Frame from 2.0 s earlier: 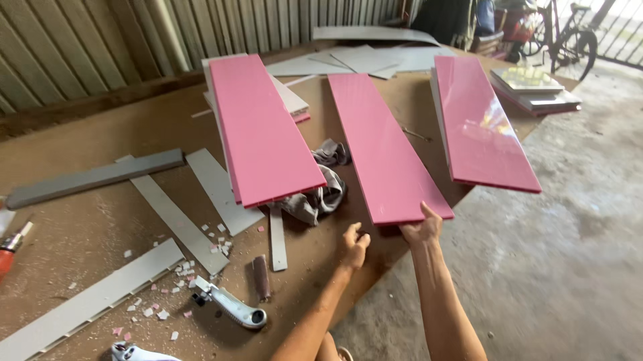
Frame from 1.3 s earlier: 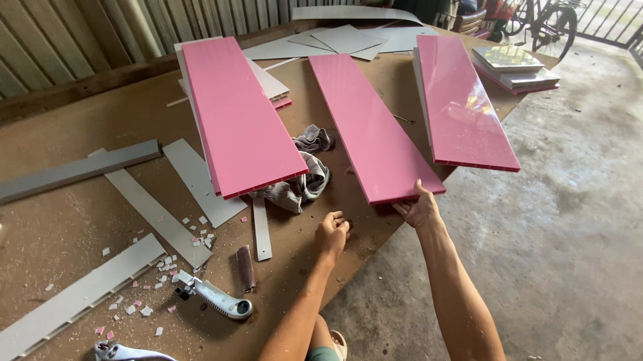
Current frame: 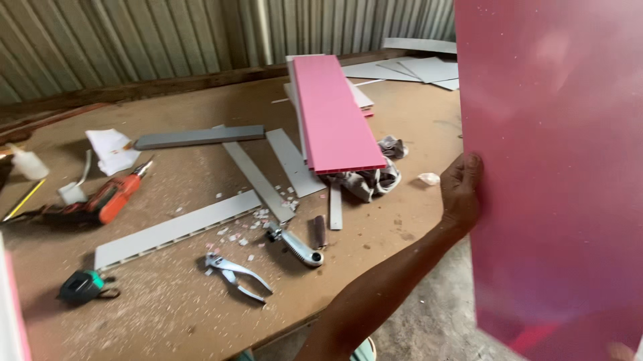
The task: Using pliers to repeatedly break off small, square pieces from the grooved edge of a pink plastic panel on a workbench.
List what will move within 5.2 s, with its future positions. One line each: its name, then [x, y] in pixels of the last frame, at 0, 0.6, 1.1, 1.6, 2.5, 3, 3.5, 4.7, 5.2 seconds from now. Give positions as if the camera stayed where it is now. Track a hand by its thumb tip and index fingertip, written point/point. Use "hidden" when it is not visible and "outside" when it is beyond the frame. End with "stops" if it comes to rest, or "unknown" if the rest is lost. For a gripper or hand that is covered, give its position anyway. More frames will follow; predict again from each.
pink plastic panel: [558, 160] [252, 123] [269, 190] [253, 199] [317, 152] [324, 152] [366, 175] [450, 159] [458, 151]
left hand: [473, 147]/[482, 166] [159, 130]/[175, 126] [141, 299]/[159, 270] [174, 292]/[197, 266] [317, 262]/[329, 262] [234, 203]/[235, 209] [312, 248]/[299, 239] [422, 215]/[422, 217] [444, 224]/[441, 213]

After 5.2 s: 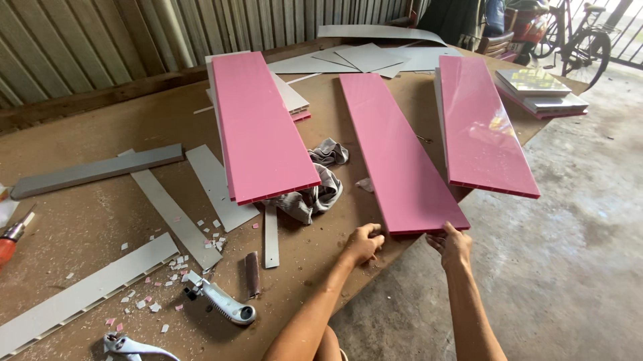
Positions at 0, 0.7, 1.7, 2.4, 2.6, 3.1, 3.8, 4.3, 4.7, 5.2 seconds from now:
pink plastic panel: [396, 152] [390, 150] [377, 155] stops
pink plastic panel: [480, 124] [480, 124] [480, 124] [482, 130] [482, 147] [470, 161] [234, 169] [119, 208] [112, 222] [63, 222]
grey cloth rag: [315, 191] [318, 175] [308, 191] [308, 189] [302, 193] [288, 212] stops
left hand: [390, 240]/[386, 226] [338, 196]/[335, 178] [297, 191]/[292, 183] [321, 216]/[299, 190] [317, 223]/[299, 188] unknown
right hand: [447, 217]/[444, 225] [441, 219]/[436, 226] [432, 232]/[423, 250] [481, 179]/[487, 193] [490, 209]/[489, 199] [470, 256]/[475, 263] [259, 295]/[263, 314] [143, 313]/[151, 307] [124, 317]/[129, 305] [163, 340]/[166, 312]

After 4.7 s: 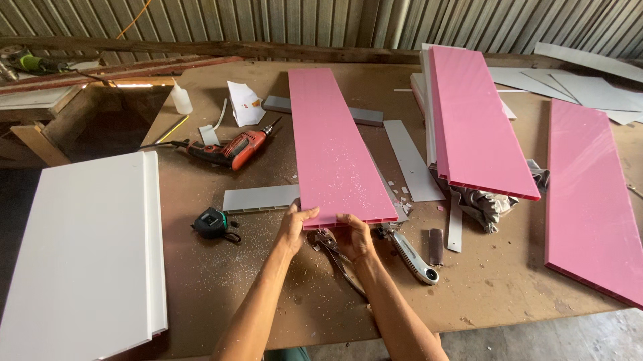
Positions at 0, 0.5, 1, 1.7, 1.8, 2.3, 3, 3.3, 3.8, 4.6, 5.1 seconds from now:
pink plastic panel: [334, 147] [314, 133] [355, 108] [350, 109] [353, 111] [364, 110] [362, 106] [358, 105] [356, 107] [364, 106] [362, 106]
metal slip-joint pliers: [339, 260] [339, 260] [335, 252] [386, 249] [382, 238] [381, 232] [385, 209] [384, 206] [383, 203] [398, 194] [391, 194]
left hand: [319, 212]/[313, 202] [298, 169]/[289, 154] [361, 160]/[355, 147] [350, 152]/[343, 138] [356, 154]/[344, 135] [369, 159]/[366, 160] [382, 151]/[365, 151] [381, 148]/[365, 147] [378, 148]/[365, 149] [392, 150]/[375, 147] [392, 151]/[374, 147]
right hand: [338, 217]/[338, 211] [376, 247]/[376, 229] [338, 277]/[345, 262] [380, 264]/[367, 266] [373, 256]/[361, 250] [373, 246]/[361, 240] [378, 217]/[373, 233] [375, 216]/[376, 235] [375, 207]/[373, 227] [394, 212]/[396, 227] [394, 207]/[387, 229]

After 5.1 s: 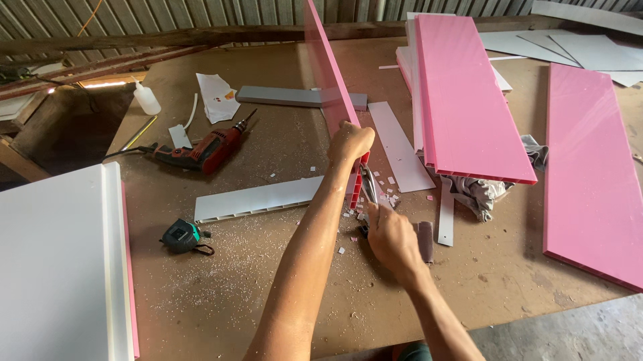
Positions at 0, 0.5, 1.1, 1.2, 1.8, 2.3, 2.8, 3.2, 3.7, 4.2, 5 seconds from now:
metal slip-joint pliers: [371, 195] [390, 181] [382, 193] [389, 176] [370, 208] [377, 258] [372, 236] [370, 234] [366, 231] [366, 232] [372, 208]
right hand: [376, 208]/[370, 230] [388, 215]/[393, 218] [383, 215]/[384, 208] [389, 190]/[395, 188] [363, 232]/[367, 233] [374, 280]/[366, 273] [366, 251]/[365, 255] [365, 248]/[365, 254] [363, 242]/[363, 254] [365, 244]/[367, 255] [379, 235]/[380, 234]

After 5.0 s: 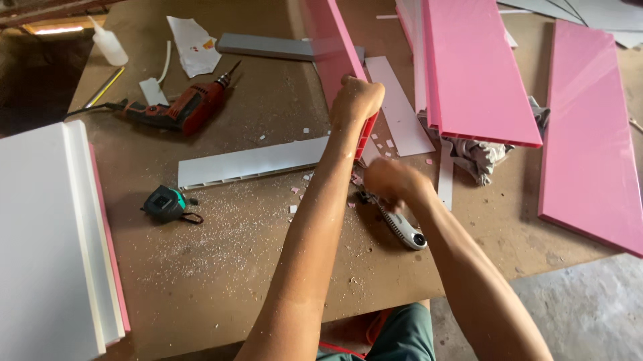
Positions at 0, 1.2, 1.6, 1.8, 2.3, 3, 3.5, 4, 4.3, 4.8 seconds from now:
pink plastic panel: [337, 58] [339, 56] [339, 58] [338, 55] [332, 46] [328, 46] [326, 46] [325, 48] [326, 45] [331, 51]
metal slip-joint pliers: [370, 174] [365, 194] [359, 242] [353, 240] [359, 252] stops
silver utility knife: [401, 224] [401, 224] [401, 224] [401, 224] [390, 211] [377, 174] [366, 171] [365, 175] [366, 174] [369, 164]
left hand: [376, 101]/[351, 93] [378, 104]/[354, 96] [369, 103]/[357, 100] [362, 105]/[352, 95] [375, 97]/[334, 56] [372, 105]/[338, 81] stops
right hand: [376, 202]/[376, 201] [370, 226]/[373, 211] [372, 274]/[377, 257] [351, 268]/[369, 250] [388, 232]/[393, 202] [377, 164]/[379, 142] [372, 159]/[373, 136] [374, 156]/[371, 138] stops

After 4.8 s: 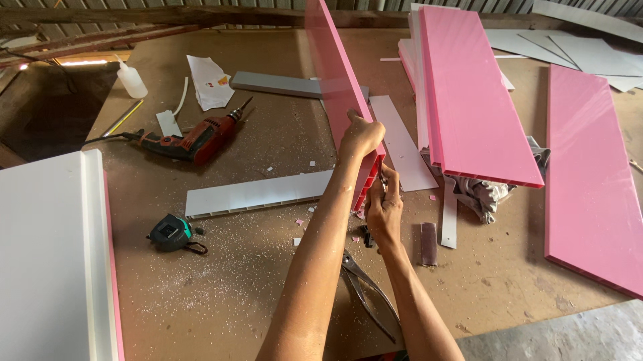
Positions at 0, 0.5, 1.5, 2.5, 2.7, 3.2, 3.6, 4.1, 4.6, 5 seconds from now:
pink plastic panel: [342, 90] [346, 91] [362, 89] [348, 84] [344, 81] [345, 91] stops
silver utility knife: [378, 199] [395, 211] [426, 207] [406, 208] [399, 213] [383, 201] [378, 194] [380, 199] [392, 204] [379, 200]
left hand: [377, 138]/[351, 117] [384, 149]/[357, 127] [390, 154]/[363, 132] [384, 144]/[356, 125] stops

